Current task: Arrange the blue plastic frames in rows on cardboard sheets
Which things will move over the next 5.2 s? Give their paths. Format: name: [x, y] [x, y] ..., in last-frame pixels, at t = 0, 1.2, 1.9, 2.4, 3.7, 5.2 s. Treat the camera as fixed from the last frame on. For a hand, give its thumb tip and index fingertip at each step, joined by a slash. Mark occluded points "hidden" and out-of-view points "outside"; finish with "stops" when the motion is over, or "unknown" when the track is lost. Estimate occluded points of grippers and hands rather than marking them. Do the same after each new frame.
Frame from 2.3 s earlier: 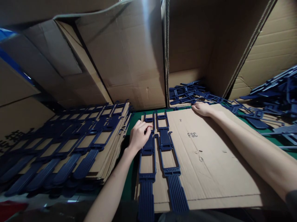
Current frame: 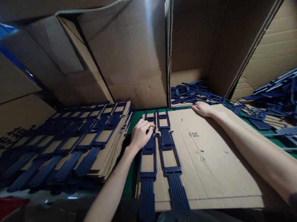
blue plastic frame: hidden hidden [188, 96] [211, 82] [197, 121] [179, 125]
right hand: [191, 107]/[193, 111] [192, 106]/[193, 110] [194, 93]/[192, 96] [208, 79]/[207, 75] [202, 137]/[193, 133] [178, 116]/[176, 115]

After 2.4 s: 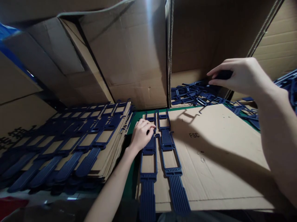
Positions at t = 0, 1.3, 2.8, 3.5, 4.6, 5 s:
blue plastic frame: [211, 83] [197, 121] [180, 126] stops
right hand: [208, 80]/[207, 76] [203, 138]/[194, 134] [179, 117]/[176, 116] stops

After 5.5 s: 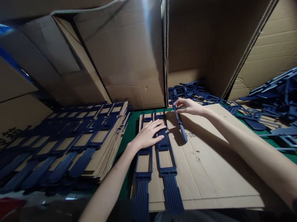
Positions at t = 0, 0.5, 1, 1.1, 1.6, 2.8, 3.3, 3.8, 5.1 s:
blue plastic frame: [180, 122] [188, 124] [179, 123] [178, 122] [178, 124] stops
right hand: [176, 112]/[175, 108] [183, 114]/[182, 109] [179, 112]/[179, 109] [178, 113]/[178, 110] [177, 114]/[174, 115] [175, 117]/[169, 115] [195, 105]/[198, 104] unknown

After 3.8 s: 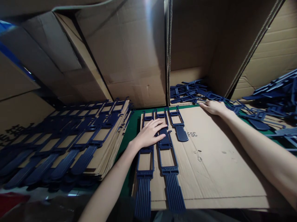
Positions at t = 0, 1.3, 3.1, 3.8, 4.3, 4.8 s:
blue plastic frame: hidden [202, 101] hidden [209, 80] [210, 95] [206, 98]

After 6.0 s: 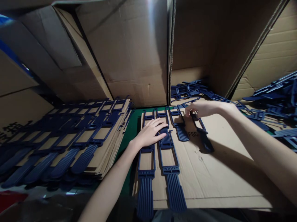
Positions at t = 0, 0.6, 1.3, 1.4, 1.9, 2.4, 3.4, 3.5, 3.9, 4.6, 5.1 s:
blue plastic frame: [201, 129] [200, 131] [195, 162] [191, 164] stops
right hand: [200, 114]/[188, 117] [200, 119]/[194, 118] [191, 142]/[183, 139] [190, 145]/[182, 141] [187, 145]/[181, 143] [187, 144]/[180, 143] [186, 144]/[180, 143] [186, 145]/[179, 142] [182, 151]/[170, 133] [179, 156]/[166, 141] [178, 139]/[172, 126]

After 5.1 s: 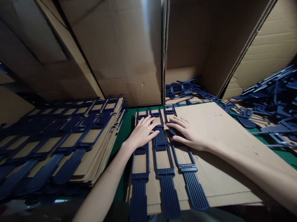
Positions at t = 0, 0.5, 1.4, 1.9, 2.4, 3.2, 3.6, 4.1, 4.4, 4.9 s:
blue plastic frame: hidden hidden [181, 104] [196, 92] [199, 125] [207, 120] [195, 120] [192, 120] [190, 119] [192, 116]
right hand: [173, 140]/[166, 126] [173, 138]/[166, 130] [183, 103]/[179, 102] [198, 89]/[196, 89] [199, 116]/[197, 121] [203, 114]/[202, 119] [192, 113]/[188, 117] [192, 112]/[188, 112] [187, 110]/[183, 109] [188, 107]/[182, 105]

